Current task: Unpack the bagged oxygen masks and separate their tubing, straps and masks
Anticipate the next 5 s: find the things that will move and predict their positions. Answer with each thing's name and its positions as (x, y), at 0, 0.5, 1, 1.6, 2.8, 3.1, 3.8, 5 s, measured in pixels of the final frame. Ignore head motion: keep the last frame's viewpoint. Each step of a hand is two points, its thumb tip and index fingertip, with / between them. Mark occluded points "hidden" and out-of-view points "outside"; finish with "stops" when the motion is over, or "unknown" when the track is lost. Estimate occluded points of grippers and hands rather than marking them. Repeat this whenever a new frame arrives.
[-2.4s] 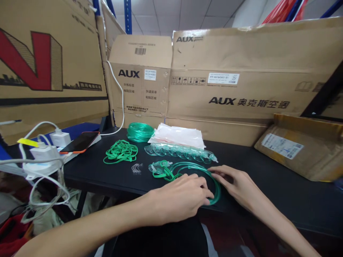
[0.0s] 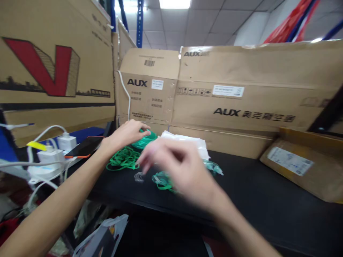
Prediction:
green elastic strap: (162, 183) (181, 187) (180, 185) (176, 168) (188, 172) (188, 173) (190, 188) (186, 191)
clear green oxygen mask: (161, 178) (169, 179) (179, 171) (185, 163) (211, 168) (207, 172) (201, 172) (219, 162)
left hand: (150, 134)/(151, 131) (165, 179)/(166, 171) (172, 161)/(185, 165) (180, 153)/(184, 148) (183, 167)/(181, 170) (189, 168)/(192, 165) (193, 172)/(192, 176) (193, 179)/(192, 182)

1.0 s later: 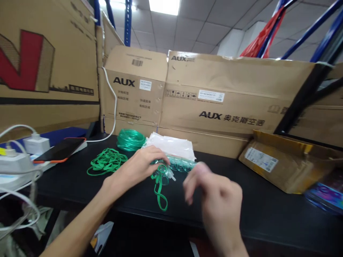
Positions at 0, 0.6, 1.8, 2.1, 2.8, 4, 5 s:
green elastic strap: (160, 187) (157, 170) (170, 174) (170, 174) (171, 190) (168, 193) (161, 175)
clear green oxygen mask: (164, 172) (170, 164) (193, 168) (190, 172) (185, 172) (201, 162) (197, 165)
left hand: (157, 162)/(170, 166) (165, 154)/(170, 149) (168, 168)/(166, 171) (174, 169)/(177, 165) (178, 172)/(177, 176) (178, 179)/(176, 182) (169, 174)/(166, 175)
right hand: (192, 164)/(185, 191) (174, 162)/(171, 161) (190, 162)/(186, 160) (185, 165)/(182, 162) (183, 174)/(178, 166) (196, 159)/(198, 156) (192, 165)/(191, 157)

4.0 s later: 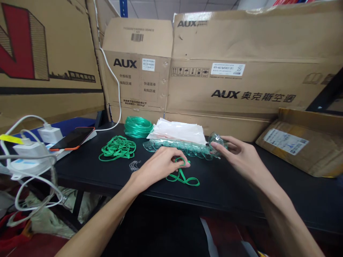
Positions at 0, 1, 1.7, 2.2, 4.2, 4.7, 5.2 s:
green elastic strap: (182, 176) (173, 159) (123, 147) hidden hidden hidden hidden
clear green oxygen mask: (217, 145) (212, 149) (203, 157) (194, 156) (186, 160) stops
left hand: (190, 163)/(189, 167) (181, 158)/(177, 159) (129, 137)/(125, 135) (189, 145)/(188, 161) (184, 153)/(185, 159) stops
right hand: (210, 142)/(212, 139) (206, 149)/(204, 140) (196, 158)/(192, 150) (186, 160)/(184, 146) unknown

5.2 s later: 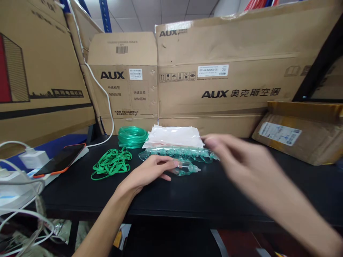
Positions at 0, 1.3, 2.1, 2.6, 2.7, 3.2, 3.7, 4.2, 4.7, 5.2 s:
clear green oxygen mask: (185, 168) (188, 168) (189, 170) (192, 175) (192, 174) (192, 169) (191, 172) (185, 184) (185, 185) (206, 169)
metal nose clip: (180, 166) (184, 158) (185, 159) (185, 165) (185, 166) (181, 166) (179, 165) (146, 184) (137, 179) hidden
left hand: (181, 161)/(184, 165) (186, 162)/(183, 164) (185, 162)/(186, 163) (189, 168)/(192, 161) (191, 172)/(192, 161) (186, 171)/(186, 161) (183, 171)/(184, 159) (151, 186)/(149, 181) (143, 184)/(145, 174) (170, 176)/(172, 166)
right hand: (197, 150)/(192, 146) (186, 159)/(183, 151) (187, 161)/(182, 154) (186, 160)/(180, 167) (187, 159)/(182, 165) (189, 176)/(185, 164) (186, 177)/(183, 165) (185, 190)/(183, 176) (185, 191)/(183, 177) (205, 173)/(205, 162)

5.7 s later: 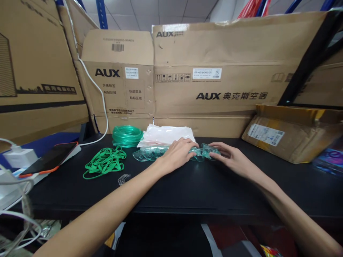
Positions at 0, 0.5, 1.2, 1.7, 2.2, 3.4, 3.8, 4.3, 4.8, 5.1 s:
clear green oxygen mask: (207, 152) (204, 155) (208, 155) (206, 156) (206, 155) (203, 155) (195, 154) hidden hidden hidden
left hand: (196, 153)/(199, 147) (196, 153)/(199, 147) (142, 154)/(140, 148) (142, 155)/(141, 150) (139, 154)/(140, 149) (138, 152)/(140, 149) (134, 151)/(135, 145) (165, 186)/(166, 171) (162, 178)/(163, 174) (132, 166)/(134, 166)
right hand: (209, 154)/(206, 147) (206, 158)/(203, 150) (207, 155)/(203, 149) (206, 155)/(203, 150) (206, 156)/(202, 150) (204, 156)/(200, 151) (201, 152)/(198, 142) (173, 184)/(169, 169) (169, 184)/(166, 172) (169, 180)/(167, 173)

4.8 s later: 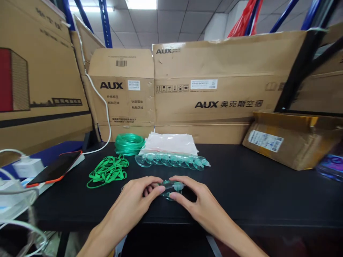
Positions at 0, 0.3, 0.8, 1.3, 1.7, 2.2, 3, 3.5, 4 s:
clear green oxygen mask: (170, 189) (170, 190) (170, 191) (170, 191) (170, 191) (171, 192) (172, 191) (174, 192) (174, 177)
metal nose clip: hidden hidden (127, 191) (144, 190) (153, 187) (156, 192) (149, 186) (162, 188) (161, 170)
left hand: (164, 186)/(165, 182) (135, 174)/(137, 175) (133, 182)/(132, 185) (148, 181)/(149, 185) (147, 184)/(154, 178) (155, 188)/(153, 195) (152, 191)/(155, 185) (166, 193)/(168, 184) (166, 175)/(161, 180)
right hand: (171, 193)/(168, 181) (172, 189)/(169, 181) (172, 190)/(169, 181) (173, 190)/(170, 180) (172, 194)/(170, 179) (174, 196)/(172, 180) (173, 194)/(171, 181) (174, 194)/(172, 186) (171, 178)/(171, 169)

